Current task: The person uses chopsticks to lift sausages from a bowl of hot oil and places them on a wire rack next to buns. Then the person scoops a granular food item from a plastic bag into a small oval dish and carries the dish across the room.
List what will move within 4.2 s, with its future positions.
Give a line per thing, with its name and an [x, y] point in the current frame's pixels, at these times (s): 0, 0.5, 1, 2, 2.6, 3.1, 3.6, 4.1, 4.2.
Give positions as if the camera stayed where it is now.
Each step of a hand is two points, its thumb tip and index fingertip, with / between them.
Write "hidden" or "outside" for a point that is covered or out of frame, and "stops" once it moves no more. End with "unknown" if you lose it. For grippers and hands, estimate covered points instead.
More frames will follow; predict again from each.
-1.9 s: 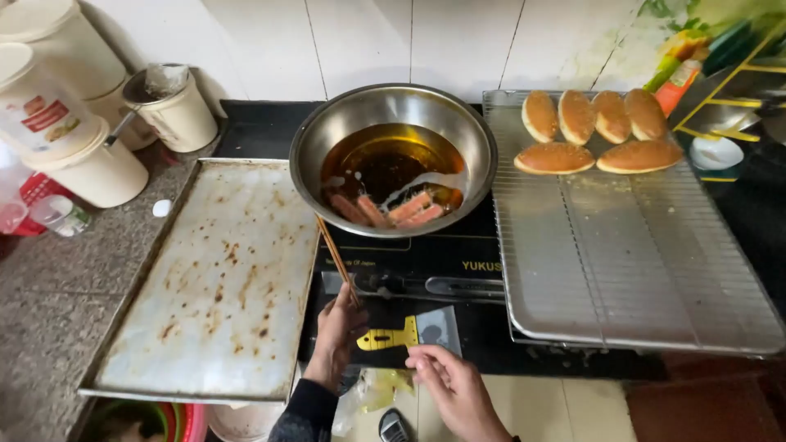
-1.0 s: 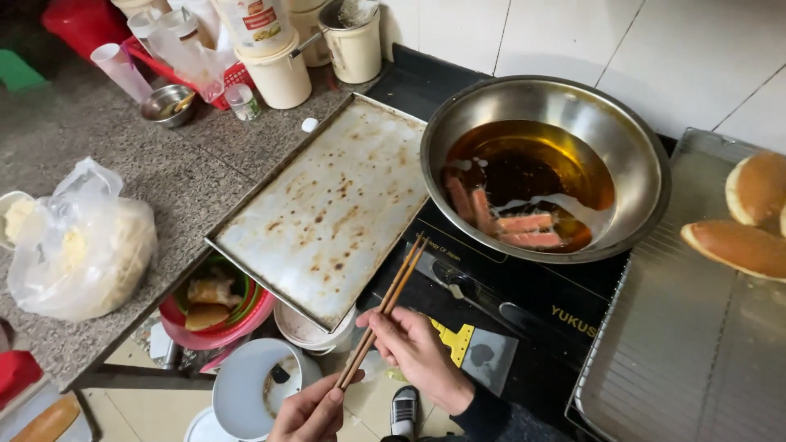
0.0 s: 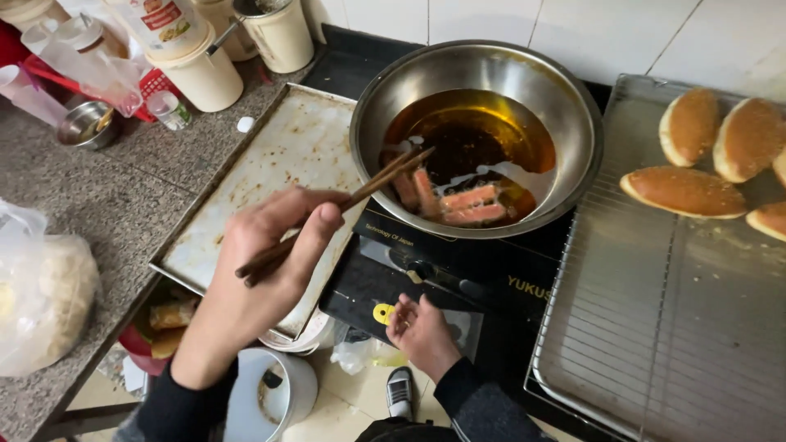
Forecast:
pair of wooden chopsticks: [344, 206] [356, 166] [443, 161] [456, 153] [359, 167] [350, 173] stops
fried pink sausage: [469, 198] [469, 198] [469, 198] [485, 162] [410, 126] [394, 132] stops
left hand: [337, 210]/[351, 210] [358, 167]/[363, 179] [458, 153]/[459, 166] [462, 150]/[453, 174] [349, 171]/[363, 169] [338, 179]/[351, 175] [341, 178]/[354, 174] stops
right hand: [424, 296]/[402, 297] [408, 278]/[407, 274] [387, 292]/[367, 299] [420, 302]/[396, 309] [517, 293]/[484, 298] [619, 299]/[604, 306] stops

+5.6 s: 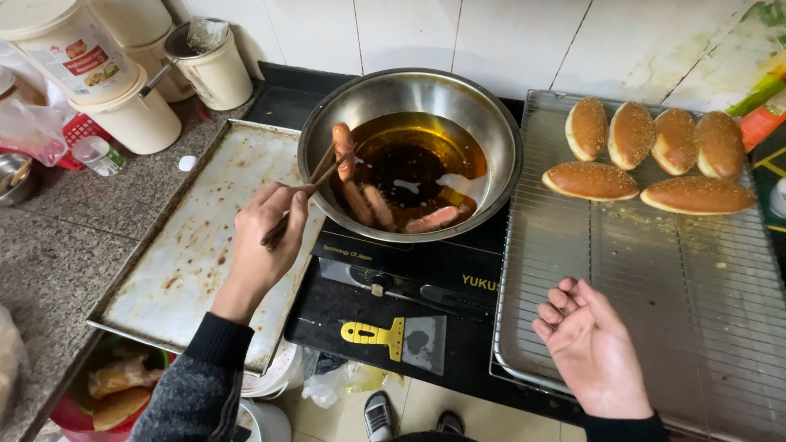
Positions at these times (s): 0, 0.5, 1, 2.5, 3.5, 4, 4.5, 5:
pair of wooden chopsticks: [309, 190] [309, 188] [300, 189] [703, 254] [750, 250] [753, 233] [779, 242] [772, 245]
fried pink sausage: [344, 151] [343, 154] [323, 151] [739, 259] [756, 263] [749, 261] [765, 266] [753, 262]
left hand: [302, 194]/[312, 195] [303, 192]/[313, 195] [300, 196]/[303, 196] [690, 244]/[696, 249] [744, 233]/[746, 251] [753, 211]/[752, 236] [774, 225]/[768, 255] [783, 218]/[761, 255]
right hand: [579, 282]/[569, 289] [576, 287]/[567, 293] [567, 293]/[559, 298] outside outside outside outside outside

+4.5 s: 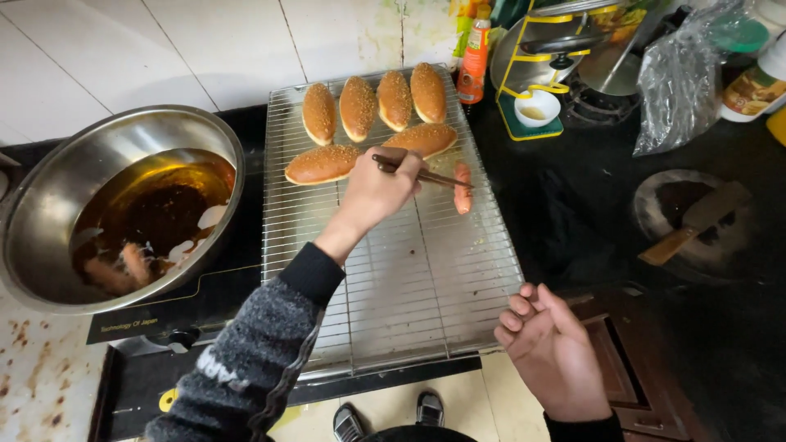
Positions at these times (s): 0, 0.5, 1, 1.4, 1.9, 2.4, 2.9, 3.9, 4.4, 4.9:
pair of wooden chopsticks: [424, 174] [418, 180] [387, 169] [51, 190] [52, 247] [34, 243] [1, 269] outside stops
fried pink sausage: [135, 264] [135, 264] [135, 264] [135, 264] [135, 264] [127, 256] [82, 209] [70, 227] stops
left hand: [413, 162]/[422, 188] [414, 154]/[416, 191] [382, 146]/[388, 182] [70, 172]/[76, 197] [51, 215]/[48, 271] [30, 224]/[8, 273] outside/[7, 290] outside/[11, 308] stops
right hand: [540, 287]/[530, 295] [532, 283]/[521, 290] [513, 279]/[504, 287] [462, 270]/[454, 277] [417, 268]/[414, 275] [415, 272]/[410, 281] [406, 276]/[402, 282] stops

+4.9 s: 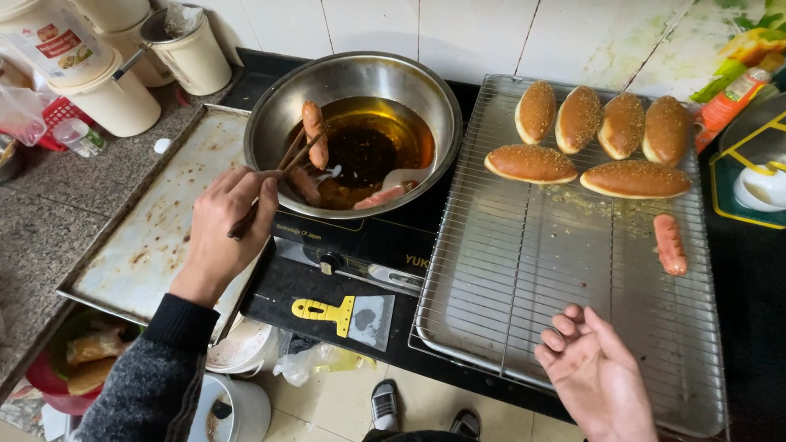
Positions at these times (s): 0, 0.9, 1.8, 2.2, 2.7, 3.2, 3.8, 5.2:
pair of wooden chopsticks: [279, 172] [277, 174] [266, 176] [259, 177] [259, 183] stops
fried pink sausage: [316, 134] [312, 136] [291, 144] [289, 141] [275, 148] [294, 138] [295, 143] [273, 145]
left hand: [273, 182]/[281, 182] [271, 181]/[278, 185] [260, 181]/[265, 189] [250, 184]/[256, 197] [262, 188]/[257, 202] [259, 188]/[266, 190] [261, 197]/[268, 194] [266, 196]/[259, 206]
right hand: [583, 310]/[575, 314] [583, 306]/[574, 312] [577, 304]/[568, 309] [571, 304]/[563, 307] [568, 302]/[559, 306] [569, 306]/[559, 309] [566, 307]/[554, 314] [570, 318]/[560, 324]

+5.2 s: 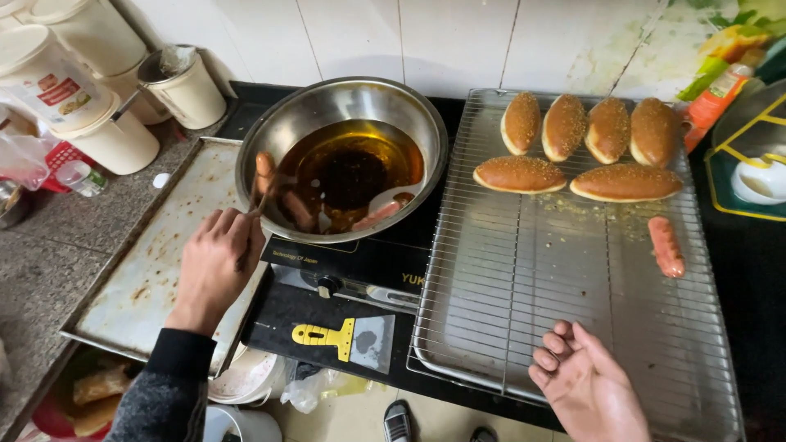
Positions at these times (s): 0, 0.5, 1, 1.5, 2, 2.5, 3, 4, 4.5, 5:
pair of wooden chopsticks: [254, 211] [471, 216] [580, 218] [574, 221] [301, 160] [266, 176] [273, 172] [249, 222] stops
fried pink sausage: [264, 173] [536, 200] [631, 243] [643, 242] stops
fried pink sausage: [297, 210] [297, 210] [297, 210] [297, 210] [297, 210] [297, 210] [297, 192] [277, 160] stops
left hand: [259, 223]/[253, 234] [457, 218]/[471, 227] [569, 197]/[576, 218] [570, 198]/[575, 220] [299, 139]/[304, 185] [266, 147]/[252, 196] [272, 153]/[255, 186] [249, 237]/[254, 230] stops
right hand: [574, 326]/[564, 334] [607, 342]/[596, 350] [654, 373]/[640, 379] [635, 367]/[623, 372] [592, 340]/[580, 344] [575, 328]/[567, 333] [576, 331]/[568, 335] [570, 327]/[559, 331] stops

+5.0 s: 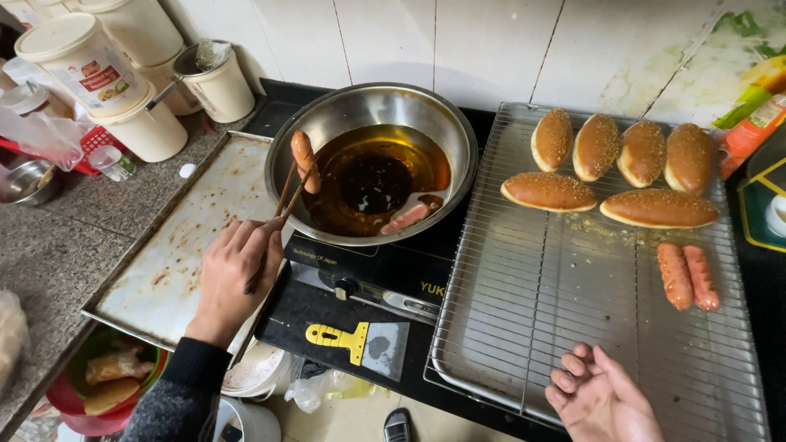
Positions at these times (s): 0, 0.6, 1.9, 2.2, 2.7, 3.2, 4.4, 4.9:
pair of wooden chopsticks: [280, 219] [280, 220] [295, 228] [293, 227] [286, 221] stops
fried pink sausage: [306, 162] [307, 163] [326, 172] [324, 172] [312, 176] stops
right hand: [595, 350]/[582, 354] [610, 341]/[596, 346] [600, 239]/[603, 244] [564, 251]/[572, 263] [565, 276]/[563, 277] [563, 297]/[557, 294] [578, 292]/[566, 295] [585, 288]/[571, 293]

